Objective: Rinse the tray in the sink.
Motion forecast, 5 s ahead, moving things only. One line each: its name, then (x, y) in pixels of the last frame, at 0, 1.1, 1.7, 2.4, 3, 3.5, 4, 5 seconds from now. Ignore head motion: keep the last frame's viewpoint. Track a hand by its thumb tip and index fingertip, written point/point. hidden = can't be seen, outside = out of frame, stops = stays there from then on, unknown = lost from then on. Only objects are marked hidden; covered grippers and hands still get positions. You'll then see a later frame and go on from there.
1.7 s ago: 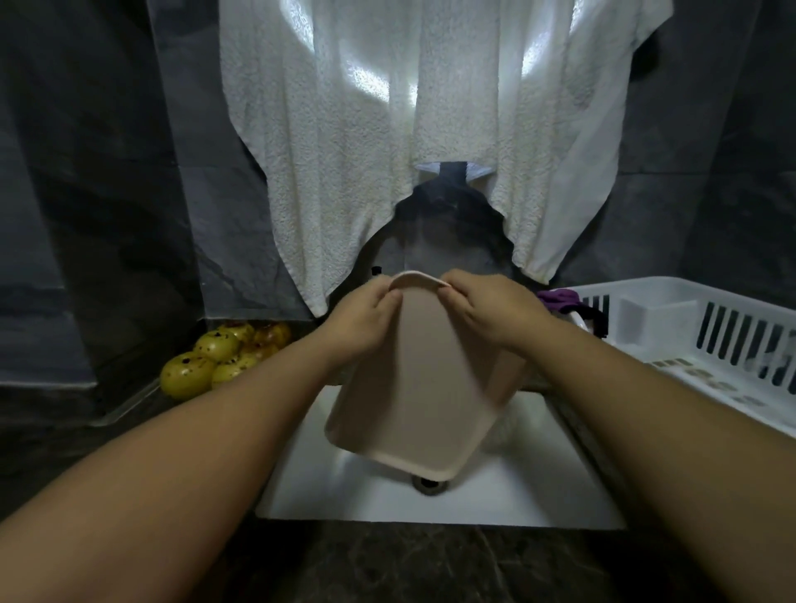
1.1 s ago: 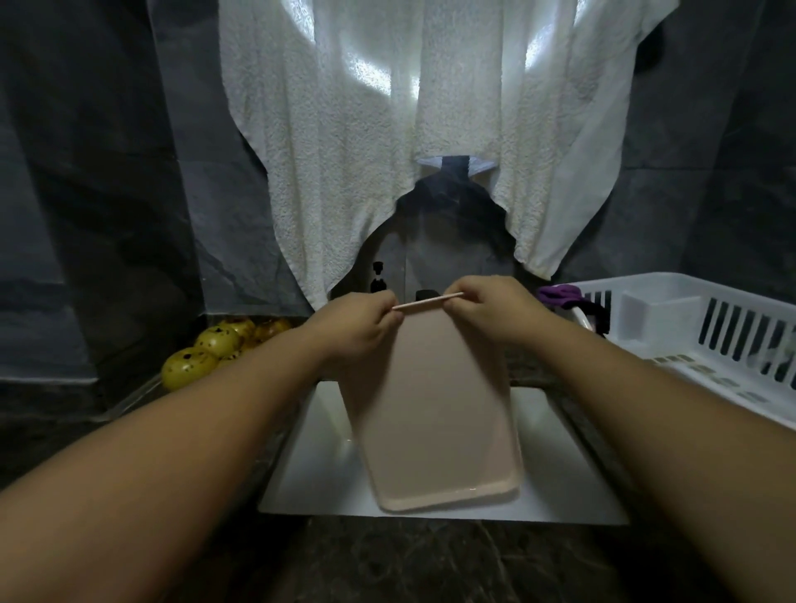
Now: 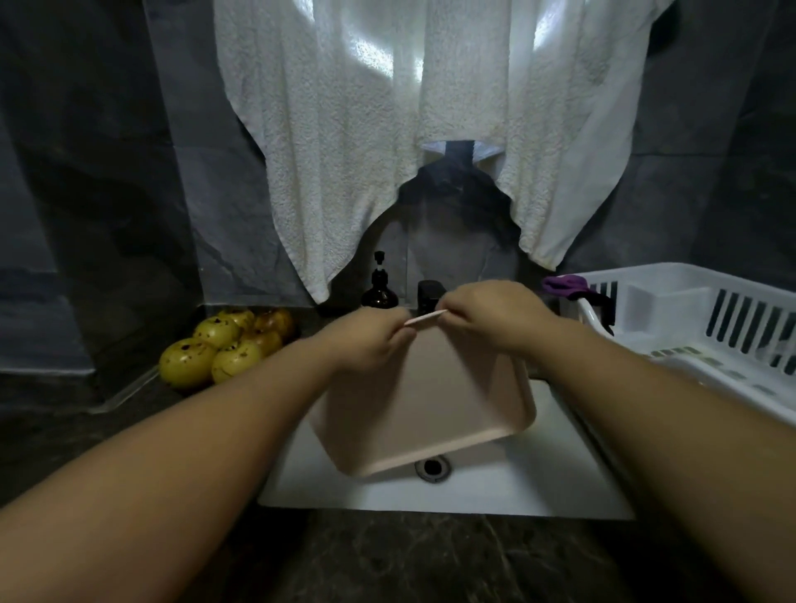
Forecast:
pale pink rectangular tray: (423, 392) (429, 387) (432, 351) (441, 375) (423, 424) (441, 409) stops
left hand: (412, 331)/(402, 340) (392, 307)/(387, 317) (325, 330)/(341, 348) (330, 360)/(349, 373) (315, 412)/(327, 426) (338, 392)/(351, 402) (342, 384)/(357, 399) (342, 383)/(356, 398)
right hand: (441, 311)/(446, 314) (465, 286)/(470, 296) (409, 341)/(415, 310) (378, 387)/(386, 341) (517, 388)/(519, 394) (525, 383)/(529, 389) (443, 311)/(441, 309) (440, 310)/(438, 287)

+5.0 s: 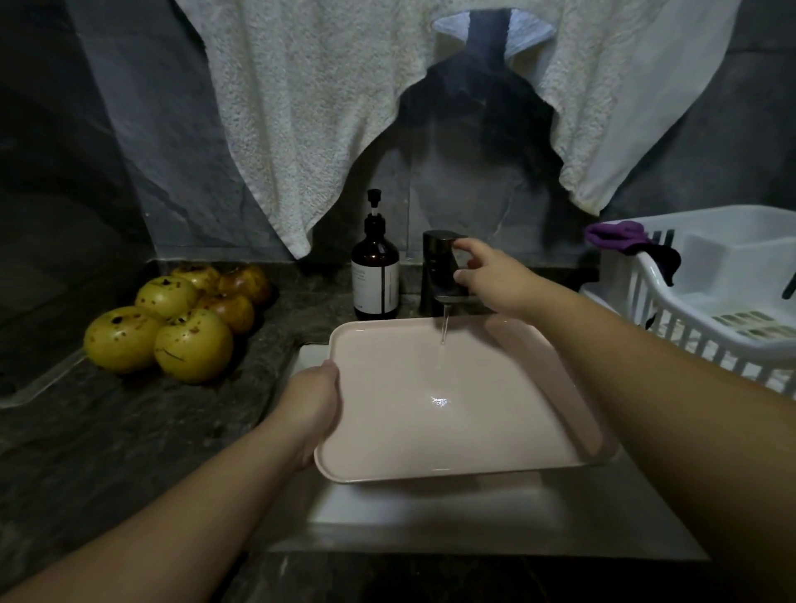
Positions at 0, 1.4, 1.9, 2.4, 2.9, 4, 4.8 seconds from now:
pale pink rectangular tray: (455, 395) (452, 403) (445, 398) (454, 403) (464, 412) (453, 408) (466, 414)
left hand: (328, 363)/(347, 380) (326, 364)/(342, 381) (325, 363)/(342, 378) (329, 368)/(354, 387) (337, 368)/(360, 387) (330, 369)/(339, 388) (339, 375)/(362, 395)
right hand: (454, 268)/(450, 238) (416, 362)/(447, 336) (443, 376)/(467, 345) (344, 410)/(349, 367) (364, 371)/(390, 341) (409, 415)/(429, 368) (347, 386)/(363, 350)

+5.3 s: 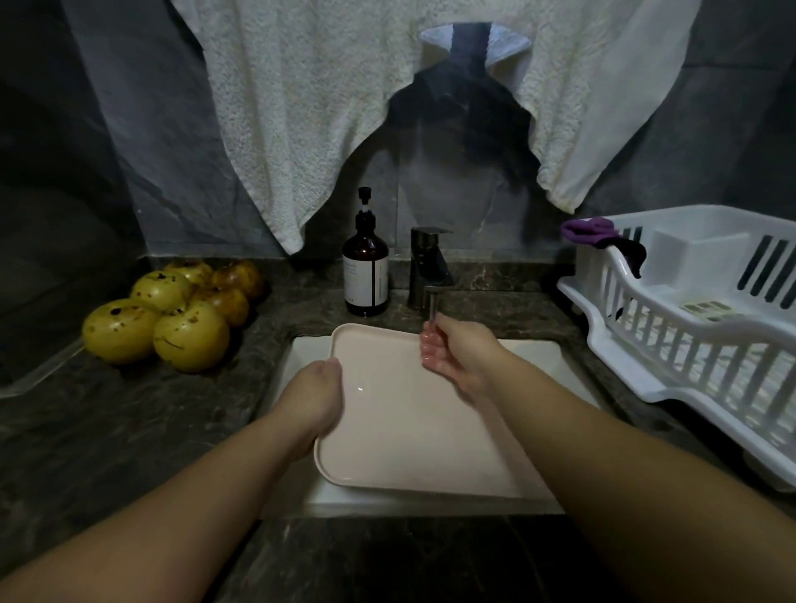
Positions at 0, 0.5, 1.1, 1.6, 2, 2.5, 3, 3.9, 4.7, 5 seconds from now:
pale pink rectangular tray: (438, 413) (433, 404) (435, 402) (439, 404) (465, 398) (447, 389) (444, 410) (455, 395) (440, 393) (449, 395)
left hand: (326, 355)/(338, 375) (328, 353)/(340, 370) (326, 351)/(338, 369) (326, 365)/(334, 389) (349, 366)/(359, 402) (336, 364)/(358, 366) (333, 376)/(340, 376) (344, 390)/(353, 400) (314, 391)/(335, 364) (305, 362)/(332, 380)
right hand: (433, 321)/(425, 330) (414, 294)/(406, 307) (441, 317)/(437, 310) (552, 394)/(524, 387) (556, 357)/(548, 346) (552, 373)/(547, 365) (546, 406)/(534, 399) (546, 361)/(538, 346) (553, 385)/(532, 365) (586, 403)/(557, 401)

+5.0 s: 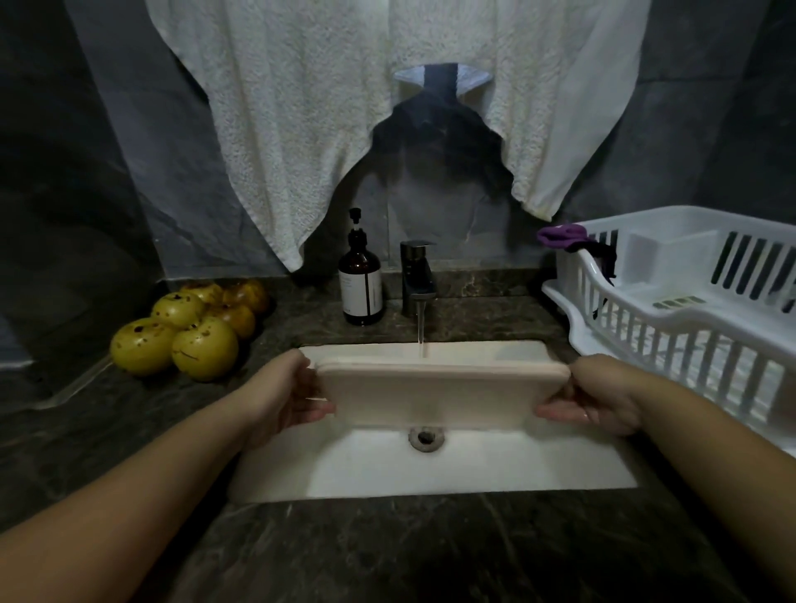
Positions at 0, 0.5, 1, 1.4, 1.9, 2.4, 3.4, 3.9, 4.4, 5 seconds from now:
pale pink rectangular tray: (438, 393) (432, 399) (437, 387) (430, 390) (429, 391) (409, 404) (415, 401) (433, 379) (435, 387) (433, 394)
left hand: (305, 367)/(331, 383) (333, 370)/(333, 393) (348, 354)/(329, 346) (457, 366)/(434, 324) (443, 356)/(414, 318) (493, 356)/(489, 323) (500, 355)/(484, 315) (424, 340)/(396, 314) (429, 366)/(423, 327) (508, 423)/(508, 364)
right hand: (565, 395)/(540, 395) (525, 369)/(528, 389) (511, 329)/(505, 346) (505, 327)/(497, 348) (509, 328)/(502, 350) (496, 330)/(479, 354) (499, 326)/(487, 350) (518, 319)/(505, 348) (522, 326)/(514, 346) (520, 327)/(508, 351)

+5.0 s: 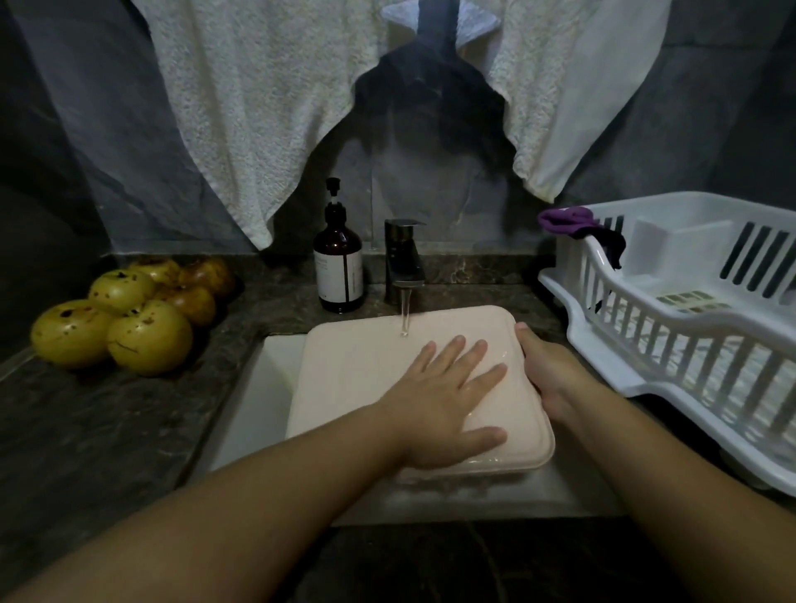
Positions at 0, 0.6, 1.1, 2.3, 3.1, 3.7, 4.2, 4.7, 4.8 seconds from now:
pale pink rectangular tray: (417, 392) (432, 378) (440, 372) (410, 390) (429, 384) (438, 387) (397, 374) (377, 384) (383, 386)
left hand: (500, 431)/(501, 363) (319, 334)/(321, 338) (316, 366)/(326, 373) (296, 370)/(292, 364) (298, 415)/(304, 389) (316, 370)/(320, 384) (274, 329)/(285, 337) (254, 298)/(275, 329) (256, 302)/(279, 335)
right hand: (515, 321)/(500, 346) (530, 317)/(516, 327) (526, 315)/(508, 324) (519, 378)/(528, 377) (550, 348)/(544, 321) (548, 356)/(537, 313) (509, 366)/(503, 343) (501, 387)/(491, 367) (505, 382)/(495, 374)

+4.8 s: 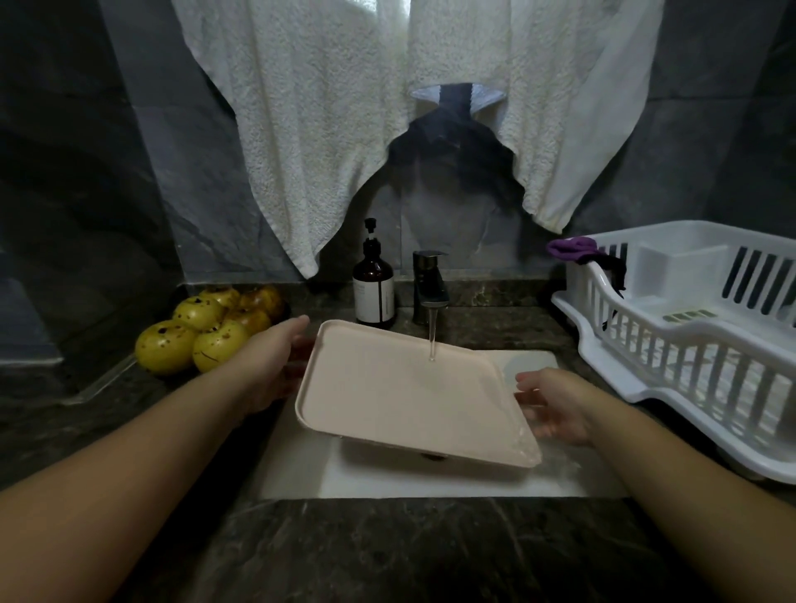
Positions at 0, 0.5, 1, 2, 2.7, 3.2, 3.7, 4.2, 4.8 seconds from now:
pale pink rectangular tray: (414, 393) (449, 411) (467, 401) (428, 400) (431, 409) (433, 411) (441, 372) (440, 322) (429, 362)
left hand: (310, 320)/(327, 349) (343, 358)/(345, 395) (362, 371)/(364, 407) (330, 386)/(336, 384) (336, 388)/(344, 390) (334, 386)/(348, 386) (339, 344)/(347, 346) (325, 322)/(327, 321) (322, 348)/(319, 346)
right hand: (522, 391)/(513, 384) (544, 377)/(544, 388) (555, 348)/(546, 350) (531, 383)/(524, 382) (426, 275)/(429, 248) (526, 371)/(530, 372) (540, 363)/(533, 360) (544, 312)/(540, 314) (529, 337)/(531, 342)

